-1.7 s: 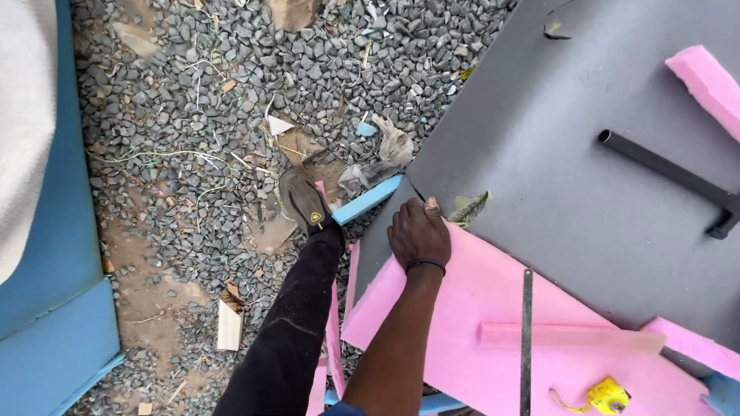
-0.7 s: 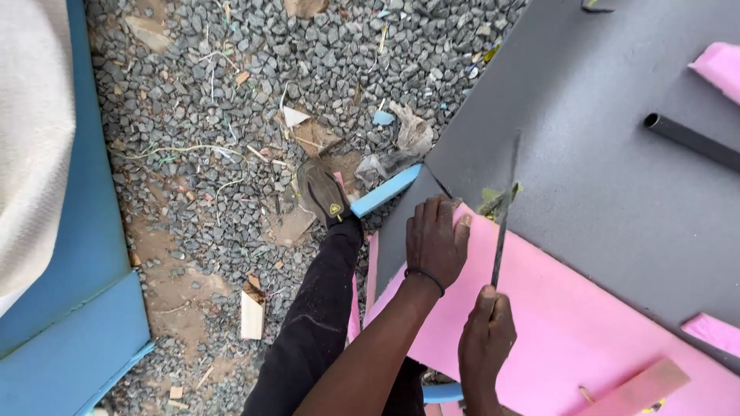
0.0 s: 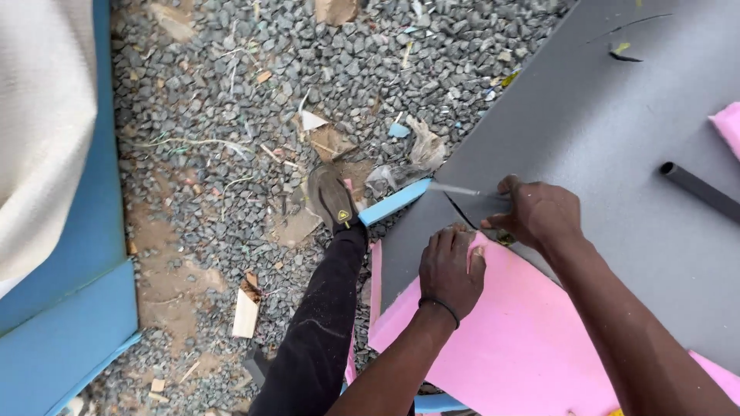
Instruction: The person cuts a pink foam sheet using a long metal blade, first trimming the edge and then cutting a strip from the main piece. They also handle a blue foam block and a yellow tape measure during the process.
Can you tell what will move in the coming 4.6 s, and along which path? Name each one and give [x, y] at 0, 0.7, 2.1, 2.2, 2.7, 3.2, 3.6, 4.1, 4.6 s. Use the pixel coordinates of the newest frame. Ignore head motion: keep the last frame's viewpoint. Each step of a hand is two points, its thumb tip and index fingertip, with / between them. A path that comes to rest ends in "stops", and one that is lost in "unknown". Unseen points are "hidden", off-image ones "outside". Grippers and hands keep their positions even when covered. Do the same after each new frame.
long metal blade: [468, 193] [480, 191] [348, 297] [354, 279] [345, 274] [358, 345] [369, 357] [387, 361] [395, 371]
left hand: [480, 250]/[471, 243] [450, 282]/[419, 272] [468, 382]/[438, 361] [470, 385]/[438, 363] [471, 387]/[443, 373] [379, 346]/[379, 330] [399, 346]/[400, 340] [398, 349]/[401, 343] [402, 352]/[407, 348]
right hand: [493, 221]/[506, 194] [521, 230]/[510, 241] [397, 333]/[408, 340] [401, 327]/[417, 333] [397, 317]/[413, 326] [379, 392]/[374, 361] [385, 392]/[382, 364] [416, 408]/[405, 379] [427, 415]/[413, 388]

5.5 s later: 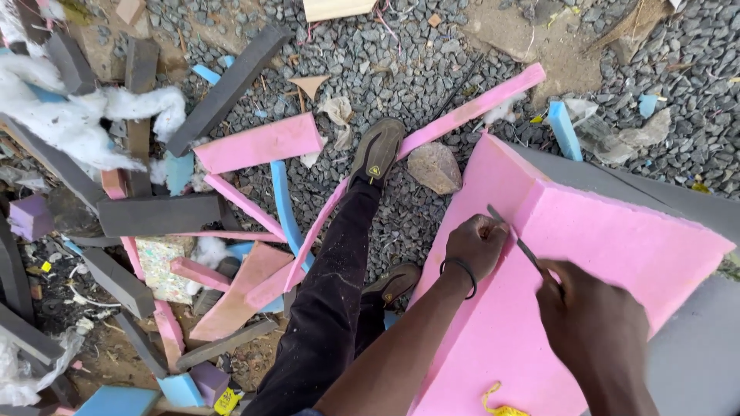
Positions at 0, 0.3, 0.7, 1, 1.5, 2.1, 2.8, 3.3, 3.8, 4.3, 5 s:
long metal blade: [523, 246] [537, 270] [536, 258] [509, 232] [511, 242] [527, 306] [516, 318] [504, 328] [496, 333] [488, 333] [470, 337]
thin pink foam trimming: hidden [506, 245] [495, 252] [501, 250] [510, 246] [501, 248] [487, 254] [475, 259] [466, 274] [458, 278] [446, 276]
left hand: [504, 225]/[500, 229] [510, 234]/[502, 236] [505, 244]/[504, 239] [497, 243]/[502, 242] [498, 238]/[499, 244] [486, 243]/[489, 242] [473, 239]/[475, 239] [458, 236]/[459, 237] [459, 245]/[436, 247] [469, 289]/[466, 303] [448, 281]/[446, 285]
right hand: [547, 284]/[540, 268] [583, 322]/[573, 292] [588, 317]/[576, 287] [540, 267]/[528, 251] [532, 284]/[528, 268] [554, 355]/[548, 330] [541, 363]/[532, 337] [525, 370]/[520, 345] [521, 384]/[514, 356] [508, 386]/[504, 359] [480, 360]/[473, 337]

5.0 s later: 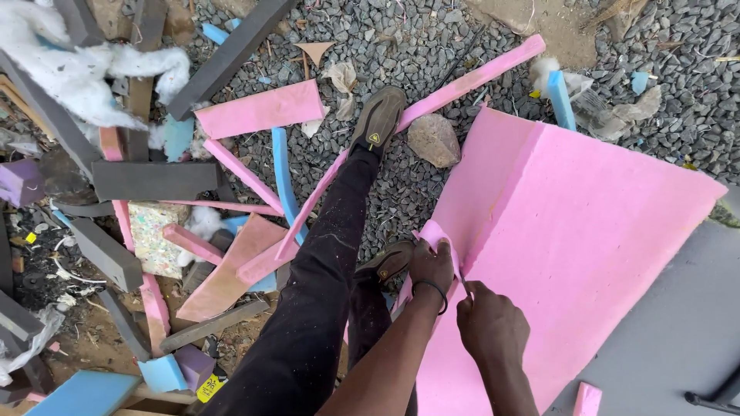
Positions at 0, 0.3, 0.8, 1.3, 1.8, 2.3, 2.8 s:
long metal blade: [464, 283] [475, 323] [470, 328] [467, 340] [466, 359] [461, 372] [453, 376]
thin pink foam trimming: [441, 237] [436, 237] [428, 245] [428, 250] [417, 259] [409, 261] [399, 266]
left hand: [442, 241]/[440, 247] [433, 237]/[430, 242] [420, 237]/[417, 245] [415, 233]/[413, 243] [399, 234]/[399, 242] [388, 232]/[389, 238] [377, 232]/[377, 249]
right hand: [473, 303]/[466, 285] [489, 365]/[488, 359] [492, 375]/[486, 359] [497, 401]/[491, 369] outside/[481, 390] outside/[477, 403] outside/[470, 404]

